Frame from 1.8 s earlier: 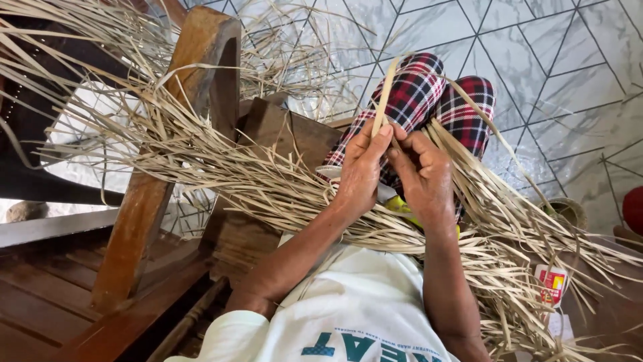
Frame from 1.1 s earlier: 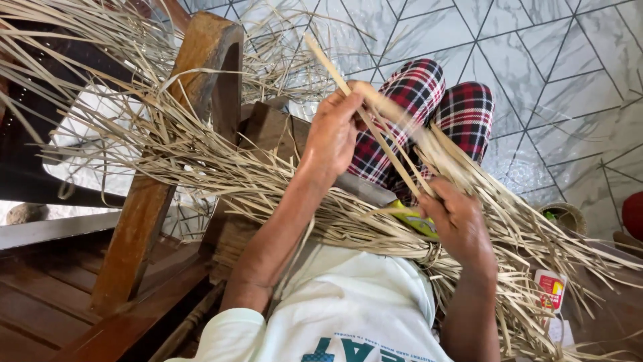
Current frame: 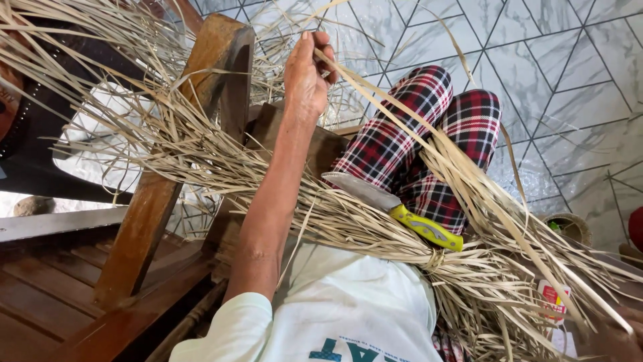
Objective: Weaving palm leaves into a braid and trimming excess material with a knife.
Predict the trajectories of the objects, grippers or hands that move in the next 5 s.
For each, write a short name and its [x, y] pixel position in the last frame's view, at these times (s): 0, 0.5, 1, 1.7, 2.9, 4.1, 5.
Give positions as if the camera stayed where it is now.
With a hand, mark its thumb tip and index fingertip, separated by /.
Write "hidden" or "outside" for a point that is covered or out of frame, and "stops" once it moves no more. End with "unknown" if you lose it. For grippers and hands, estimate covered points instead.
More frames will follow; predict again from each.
single dried palm leaf strip: [442, 153] [427, 145] [431, 138] [395, 127] [383, 127] [377, 125] [404, 118]
left hand: [307, 31]/[325, 37] [296, 37]/[310, 46] [320, 38]/[338, 36] [330, 75]/[357, 65] [353, 93]/[385, 76] [367, 103]/[401, 98] [313, 50]/[351, 46]

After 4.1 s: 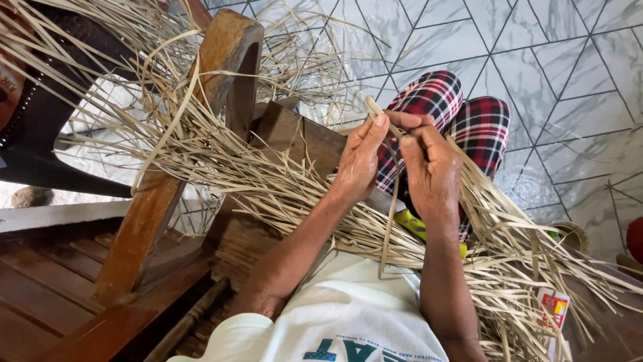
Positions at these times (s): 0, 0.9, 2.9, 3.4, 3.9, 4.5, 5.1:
single dried palm leaf strip: [394, 131] [420, 124] [463, 153] [377, 111] [426, 124] stops
left hand: [386, 109]/[420, 105] [331, 52]/[367, 50] [289, 41]/[289, 50] [318, 39]/[328, 50] [319, 52]/[367, 53] [316, 41]/[324, 54] [437, 116]/[465, 119]
right hand: [420, 144]/[408, 155] [453, 163]/[453, 176] unknown

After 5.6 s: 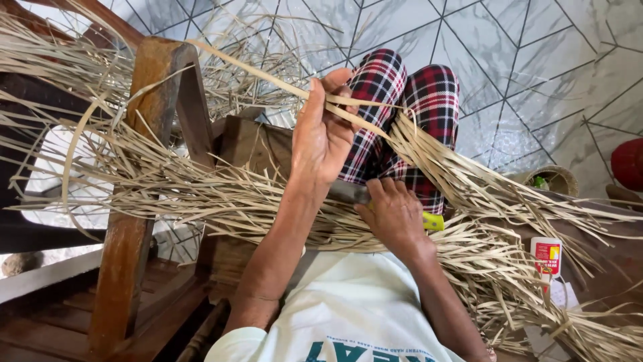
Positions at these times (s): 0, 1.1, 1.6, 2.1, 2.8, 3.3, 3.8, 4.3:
knife with yellow-green handle: [366, 197] [378, 160] [366, 167] [366, 160] [353, 190] [354, 191] [385, 199] [356, 176]
single dried palm leaf strip: [320, 99] [330, 116] [329, 118] [335, 118] [327, 117] [325, 113] [281, 99] [299, 100]
left hand: [312, 82]/[343, 74] [332, 97]/[360, 99] [334, 99]/[357, 104] [331, 96]/[351, 105] [320, 92]/[335, 109] [326, 88]/[332, 110] [271, 73]/[281, 93] [301, 85]/[309, 104]
right hand: [357, 208]/[373, 189] [380, 167]/[378, 151] [349, 161]/[358, 161] [354, 167]/[360, 170] [348, 175]/[342, 194] [347, 186]/[331, 184] [380, 212]/[379, 181] [350, 184]/[346, 151]

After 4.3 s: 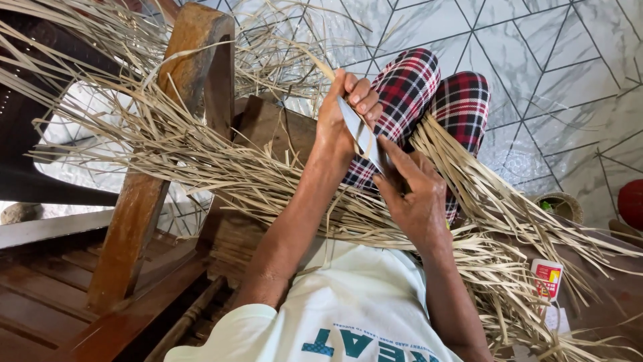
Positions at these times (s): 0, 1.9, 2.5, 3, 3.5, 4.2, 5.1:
knife with yellow-green handle: [382, 169] [381, 201] stops
single dried palm leaf strip: [338, 84] [436, 79] [428, 141] [455, 141] [465, 126] [499, 125] [521, 168]
left hand: [341, 70]/[347, 90] [399, 166]/[401, 185] [367, 111]/[375, 109] [402, 103]/[412, 113] [395, 64]/[408, 65] [453, 176]/[485, 169] [470, 189]/[485, 184]
right hand: [379, 175]/[382, 140] [481, 117]/[466, 126] unknown

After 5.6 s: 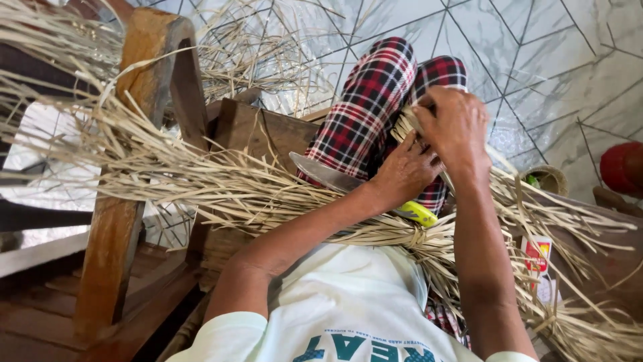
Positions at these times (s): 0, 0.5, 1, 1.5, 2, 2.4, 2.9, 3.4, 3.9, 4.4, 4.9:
large tied bundle of thin palm strips: [286, 201] [286, 201] [286, 201] [286, 201] [293, 181] [288, 185] [265, 226] [285, 208] [286, 207] [284, 212] [281, 207]
small bunch of wide palm strips: [457, 166] [389, 191] stops
single dried palm leaf strip: hidden hidden hidden hidden hidden hidden outside [97, 26] [116, 61] [139, 98] [104, 119]
left hand: [438, 162]/[448, 158] [348, 250]/[339, 235] [176, 184]/[181, 222] [115, 194]/[154, 214] [106, 150]/[95, 150] [34, 155]/[15, 152] [30, 171]/[41, 175] [132, 179]/[146, 154] [164, 176]/[167, 174] [152, 180]/[163, 164] [52, 352]/[80, 315]
right hand: [419, 112]/[421, 107] [364, 195]/[367, 180] [300, 239]/[305, 185] [159, 226]/[170, 134] [194, 214]/[206, 179] [185, 220]/[193, 178] [193, 244]/[181, 176] [167, 90]/[161, 93] [66, 55]/[138, 86] [92, 50]/[117, 47] [114, 57]/[128, 54]

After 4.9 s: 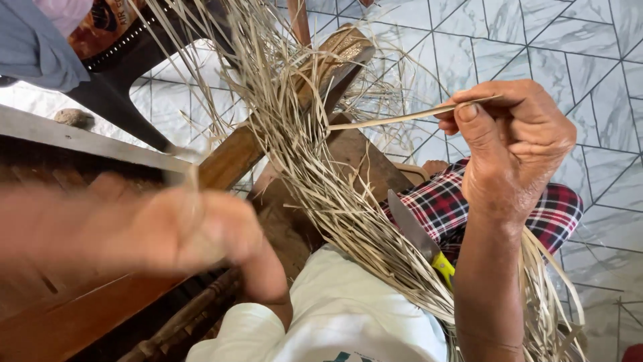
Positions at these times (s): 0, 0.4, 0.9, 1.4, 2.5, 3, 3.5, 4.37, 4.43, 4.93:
single dried palm leaf strip: [402, 119] [424, 128] [429, 127] [429, 125] [349, 124] hidden hidden [333, 106] [343, 107] hidden
left hand: [248, 255]/[265, 237] [355, 190]/[361, 127] [357, 161]/[364, 158] [345, 165]/[351, 169] [352, 143]/[358, 151] unknown
right hand: [464, 93]/[464, 94] [502, 102]/[503, 101] [548, 97]/[549, 95] [585, 87]/[567, 79] [384, 270]/[416, 232] [392, 262]/[408, 235] stops

